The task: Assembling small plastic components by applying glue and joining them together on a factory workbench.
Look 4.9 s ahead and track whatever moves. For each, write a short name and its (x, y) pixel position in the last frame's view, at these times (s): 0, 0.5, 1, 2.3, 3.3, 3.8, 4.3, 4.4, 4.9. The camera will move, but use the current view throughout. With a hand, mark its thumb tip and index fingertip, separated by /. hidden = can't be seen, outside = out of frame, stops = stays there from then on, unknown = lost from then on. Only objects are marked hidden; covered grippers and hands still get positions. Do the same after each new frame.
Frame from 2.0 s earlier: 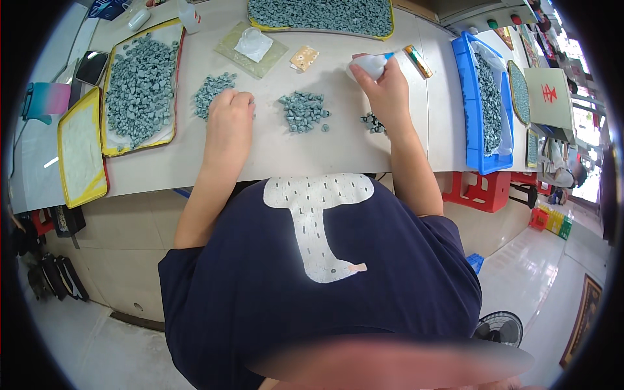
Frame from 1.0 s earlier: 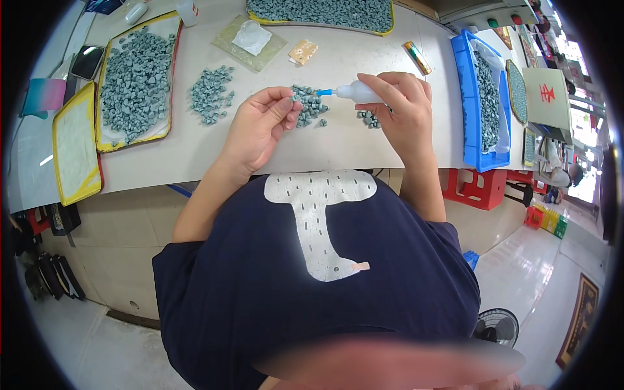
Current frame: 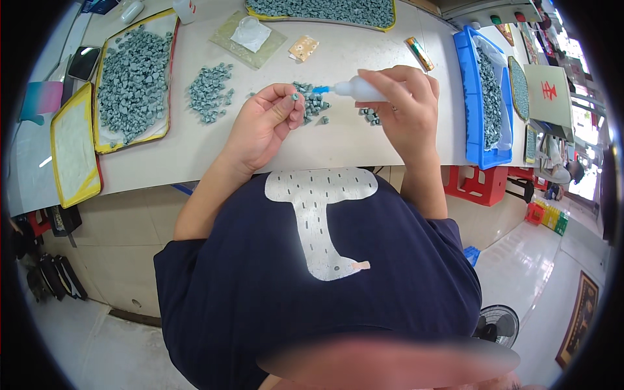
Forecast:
white glue bottle with blue nozzle: (365, 90) (360, 59) (358, 60) (358, 60) (358, 60) (358, 60) (366, 69) (373, 72) (366, 88)
small grey-green plastic shell: (294, 97) (309, 100) (308, 107) (315, 107) (330, 109) hidden hidden hidden hidden
small dark grey-green plastic insert: hidden hidden hidden (321, 106) (333, 108) hidden hidden hidden hidden
small grey-green plastic shell: hidden hidden hidden hidden hidden (255, 111) (274, 101) (278, 99) (299, 89)
left hand: (290, 98)/(295, 93) (302, 103)/(310, 97) (302, 107)/(309, 104) (305, 116)/(307, 103) (318, 115)/(325, 106) (248, 101)/(248, 92) (281, 107)/(282, 97) (299, 106)/(305, 99) (287, 91)/(297, 85)
right hand: (365, 95)/(365, 72) (356, 69)/(366, 54) (366, 111)/(366, 101) (325, 110)/(335, 112) (335, 116)/(337, 107) (370, 80)/(374, 69) (352, 76)/(361, 62) (356, 82)/(365, 63) (365, 98)/(366, 72)

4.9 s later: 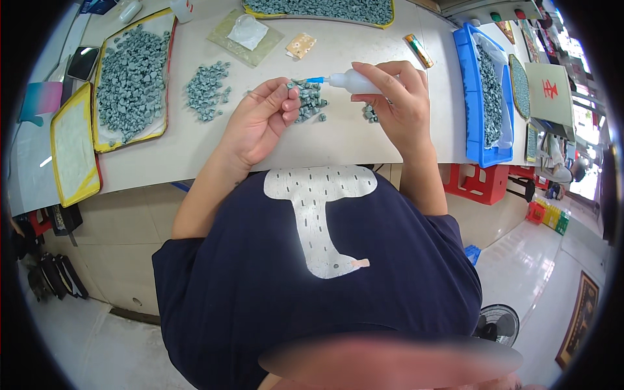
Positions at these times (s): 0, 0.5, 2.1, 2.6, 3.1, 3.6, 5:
white glue bottle with blue nozzle: (359, 82) (349, 87) (352, 60) stops
small grey-green plastic shell: (291, 85) (283, 91) (303, 90) (302, 90) (307, 98) (311, 97) (322, 98)
small dark grey-green plastic insert: hidden hidden hidden (356, 88) (325, 91) (318, 95) (324, 97)
left hand: (278, 87)/(289, 81) (274, 91)/(282, 86) (291, 92)/(300, 87) (290, 92)/(298, 85) (296, 99)/(304, 93) (299, 100)/(305, 93) (310, 106)/(313, 98)
right hand: (358, 93)/(359, 66) (353, 94)/(344, 71) (368, 102)/(367, 97) (358, 102)/(354, 92) (333, 98)/(330, 83) (326, 101)/(326, 92) (329, 103)/(330, 99)

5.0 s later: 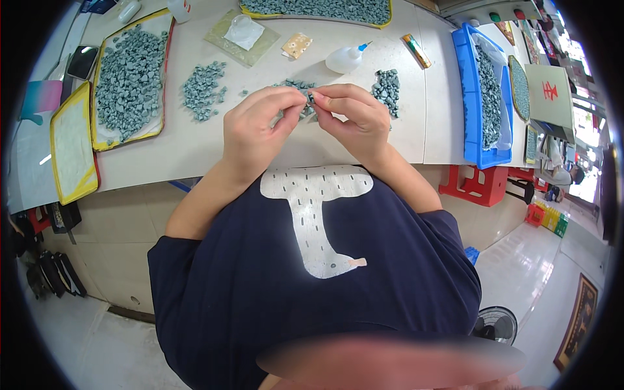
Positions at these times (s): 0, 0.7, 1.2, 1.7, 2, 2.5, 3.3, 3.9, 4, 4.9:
white glue bottle with blue nozzle: (344, 59) (341, 59) (362, 74) (347, 83) (341, 84) (342, 85) (346, 60) stops
small dark grey-green plastic insert: hidden (349, 93) (349, 93) (349, 93) (349, 93) (349, 93) (349, 93) (346, 90) (331, 90) (285, 93)
left hand: (297, 106)/(299, 97) (223, 94)/(220, 85) (280, 92)/(286, 90) (270, 89)/(279, 84) (267, 91)/(276, 85) (273, 91)/(280, 84) (276, 91)/(285, 86) (276, 92)/(287, 88) (275, 93)/(286, 88) (272, 94)/(282, 91)
right hand: (317, 103)/(316, 98) (346, 62)/(359, 46) (349, 78)/(360, 57) (349, 92)/(347, 68) (345, 92)/(342, 70) (349, 91)/(341, 72) (352, 69)/(364, 53) (344, 96)/(348, 84) (332, 97)/(335, 84) (300, 99)/(294, 91)

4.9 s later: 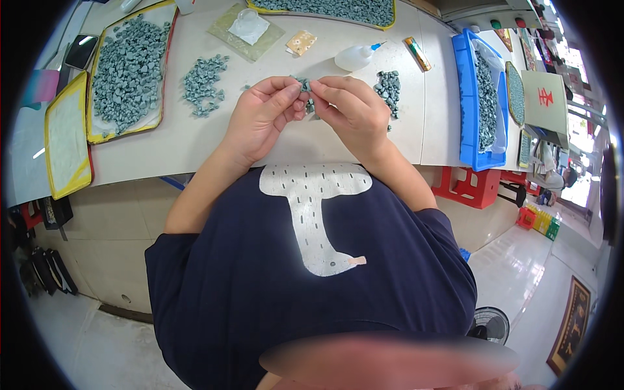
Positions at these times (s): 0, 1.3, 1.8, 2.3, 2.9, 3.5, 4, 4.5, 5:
white glue bottle with blue nozzle: (354, 58) (354, 58) (354, 58) (354, 58) (354, 58) (383, 71) (378, 81) (365, 87) (358, 86)
small grey-green plastic shell: (303, 87) (317, 94) (324, 92) hidden hidden hidden hidden hidden hidden
small dark grey-green plastic insert: (308, 86) (323, 93) (329, 91) hidden hidden hidden hidden hidden hidden
small grey-green plastic shell: (246, 87) (246, 87) (246, 87) hidden hidden (288, 89) (303, 82) (297, 89) (294, 88)
left hand: (290, 87)/(300, 84) (308, 103)/(308, 92) (313, 100)/(315, 91) unknown
right hand: (318, 94)/(315, 85) (324, 99)/(328, 92) (327, 100)/(332, 94) (331, 98)/(336, 92) (387, 76)/(398, 60) (371, 69)/(384, 50) (363, 93)/(377, 64) (362, 95)/(367, 73) (360, 91)/(358, 73)

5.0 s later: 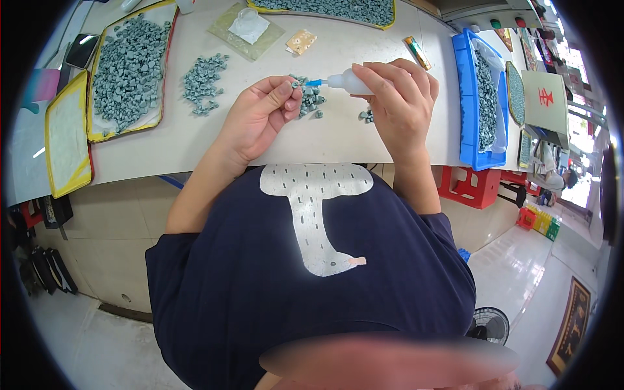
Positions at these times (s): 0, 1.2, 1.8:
white glue bottle with blue nozzle: (358, 82) (353, 64) (353, 64)
small grey-green plastic shell: (294, 84) (300, 89) (319, 101)
left hand: (283, 82)/(294, 83) (291, 88)/(302, 87) (309, 97)/(319, 95)
right hand: (360, 88)/(358, 69) (374, 96)/(374, 84) (341, 100)/(340, 89)

